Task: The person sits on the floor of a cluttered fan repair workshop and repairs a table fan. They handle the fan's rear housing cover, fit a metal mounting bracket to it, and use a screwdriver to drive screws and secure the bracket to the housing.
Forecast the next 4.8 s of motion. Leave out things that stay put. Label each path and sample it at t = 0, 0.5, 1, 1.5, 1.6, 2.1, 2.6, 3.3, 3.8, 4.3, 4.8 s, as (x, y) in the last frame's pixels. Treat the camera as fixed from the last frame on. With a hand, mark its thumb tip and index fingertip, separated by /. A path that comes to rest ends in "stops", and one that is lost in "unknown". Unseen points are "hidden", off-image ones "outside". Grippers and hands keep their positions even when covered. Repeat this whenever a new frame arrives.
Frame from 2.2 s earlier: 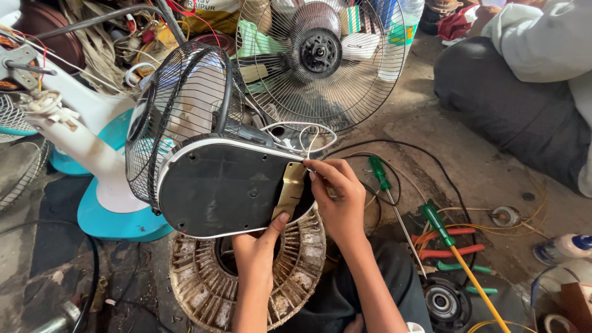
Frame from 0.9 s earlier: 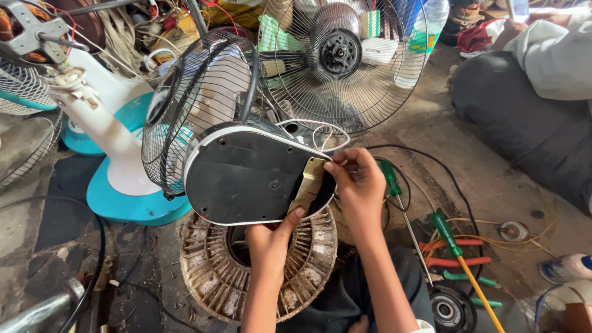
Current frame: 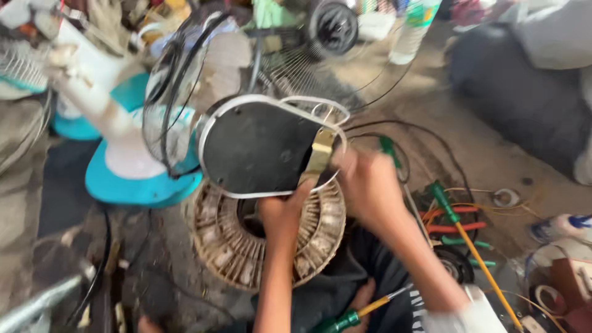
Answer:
short green-handled screwdriver with yellow shaft: (356, 315) (382, 302) (449, 194) (404, 185) (403, 183) (402, 182) (401, 184) (403, 179) (398, 179) (402, 177) (403, 172)
right hand: (340, 158)/(350, 178) (320, 325)/(321, 309) (478, 212)/(493, 202) (427, 198)/(437, 194) (427, 196)/(435, 193) (424, 196)/(434, 192) (421, 197)/(434, 195) (419, 179)/(452, 162) (409, 187)/(436, 175) (399, 190)/(431, 172) (414, 172)/(454, 154)

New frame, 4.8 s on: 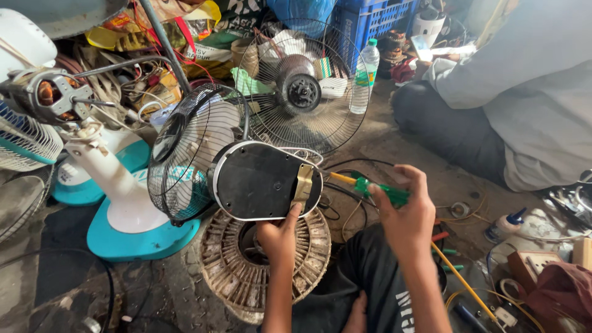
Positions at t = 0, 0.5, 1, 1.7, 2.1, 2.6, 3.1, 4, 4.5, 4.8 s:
short green-handled screwdriver with yellow shaft: (364, 187) (358, 185) (357, 179) (408, 303) (361, 305) stops
left hand: (296, 206)/(277, 199) (298, 205)/(277, 198) (300, 207)/(273, 193) (301, 199)/(278, 187) (296, 198)/(273, 185) (300, 205)/(288, 194) (296, 218)/(290, 209) (268, 216)/(272, 209) (266, 216)/(266, 208) (271, 216)/(269, 209)
right hand: (375, 189)/(400, 172) (376, 184)/(398, 173) (364, 193)/(357, 168) (416, 299)/(399, 285) outside outside/(217, 327) (322, 235)/(320, 226) (315, 216)/(314, 214) (311, 218)/(310, 215) (310, 219)/(307, 216)

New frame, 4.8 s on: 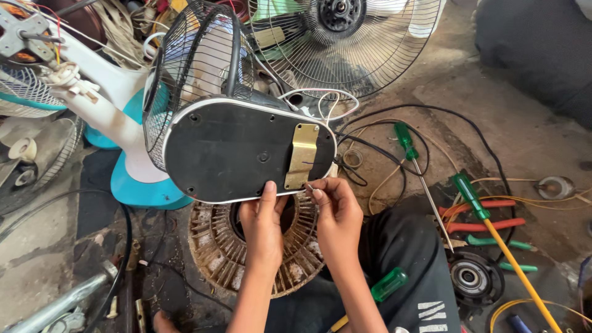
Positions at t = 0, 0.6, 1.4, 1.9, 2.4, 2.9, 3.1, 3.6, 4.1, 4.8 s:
brass mounting bracket: (302, 156) (300, 157) (301, 155) (305, 150) (309, 150) stops
short green-handled screwdriver with yellow shaft: (370, 299) (370, 299) (370, 299) (370, 299) (370, 299) (370, 299) (375, 306) (386, 231) (367, 225) (361, 202)
small metal screw: (309, 187) (307, 187) (299, 191) (289, 186) hidden hidden hidden hidden hidden hidden
left hand: (268, 185)/(269, 173) (268, 186)/(269, 175) (268, 184)/(268, 174) (272, 184)/(271, 172) (277, 181)/(276, 171) (283, 182)/(282, 171) (293, 187)/(289, 177) (292, 185)/(287, 172) (292, 183)/(291, 176) (280, 182)/(286, 168)
right hand: (318, 190)/(315, 187) (318, 190)/(313, 187) (307, 193)/(308, 188) (296, 186)/(297, 180) (291, 190)/(299, 186) (334, 243)/(343, 231) (405, 305)/(390, 279) (426, 253)/(444, 238) (401, 242)/(416, 233) (386, 213)/(409, 185)

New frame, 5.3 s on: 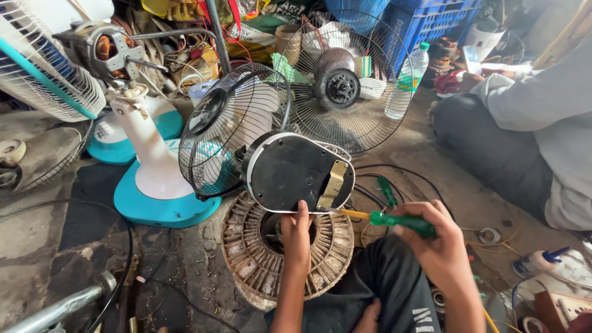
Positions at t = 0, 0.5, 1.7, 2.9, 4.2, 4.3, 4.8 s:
short green-handled screwdriver with yellow shaft: (380, 218) (380, 222) (378, 226) (375, 237) (364, 307) stops
left hand: (301, 202)/(299, 192) (301, 196)/(301, 187) (302, 194)/(301, 187) (316, 187)/(322, 206) (185, 274)/(185, 260) (182, 269)/(178, 260) (257, 254)/(253, 245)
right hand: (393, 224)/(397, 206) (393, 240)/(391, 213) (386, 225)/(381, 212) (394, 230)/(389, 243) (206, 325)/(205, 321) (246, 321)/(243, 317) (332, 222)/(345, 213)

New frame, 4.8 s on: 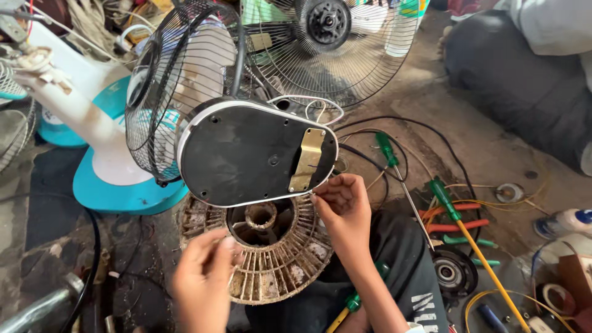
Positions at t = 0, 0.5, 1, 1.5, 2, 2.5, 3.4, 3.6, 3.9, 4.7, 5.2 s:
left hand: (229, 244)/(225, 233) (291, 208)/(284, 198) (291, 207)/(281, 191) (292, 209)/(281, 196) (301, 224)/(298, 200) (250, 215)/(257, 210) (257, 206)/(258, 201) (280, 195)/(266, 175) (299, 186)/(284, 169) stops
right hand: (315, 198)/(330, 187) (310, 195)/(322, 182) (306, 192)/(315, 196) (305, 189)/(315, 194) (312, 217)/(311, 216) (324, 217)/(321, 211) (311, 231)/(310, 223) (328, 178)/(328, 176) (330, 144)/(333, 131) (320, 139)/(322, 128) (314, 132)/(324, 138)

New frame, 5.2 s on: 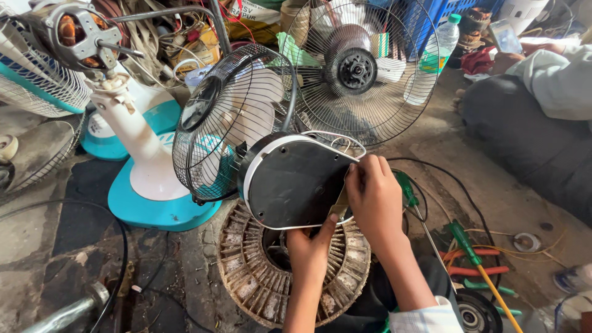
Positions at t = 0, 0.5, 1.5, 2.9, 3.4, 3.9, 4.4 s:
brass mounting bracket: (340, 202) (341, 202) (345, 191) stops
short green-handled screwdriver with yellow shaft: (387, 327) (387, 327) (445, 302) (425, 268) (434, 271) (431, 267) (436, 271)
right hand: (353, 167)/(361, 173) (352, 170)/(360, 172) (464, 293)/(468, 268) (445, 262)/(459, 257) (425, 256)/(445, 240) (432, 236)/(444, 218) (423, 234)/(435, 214)

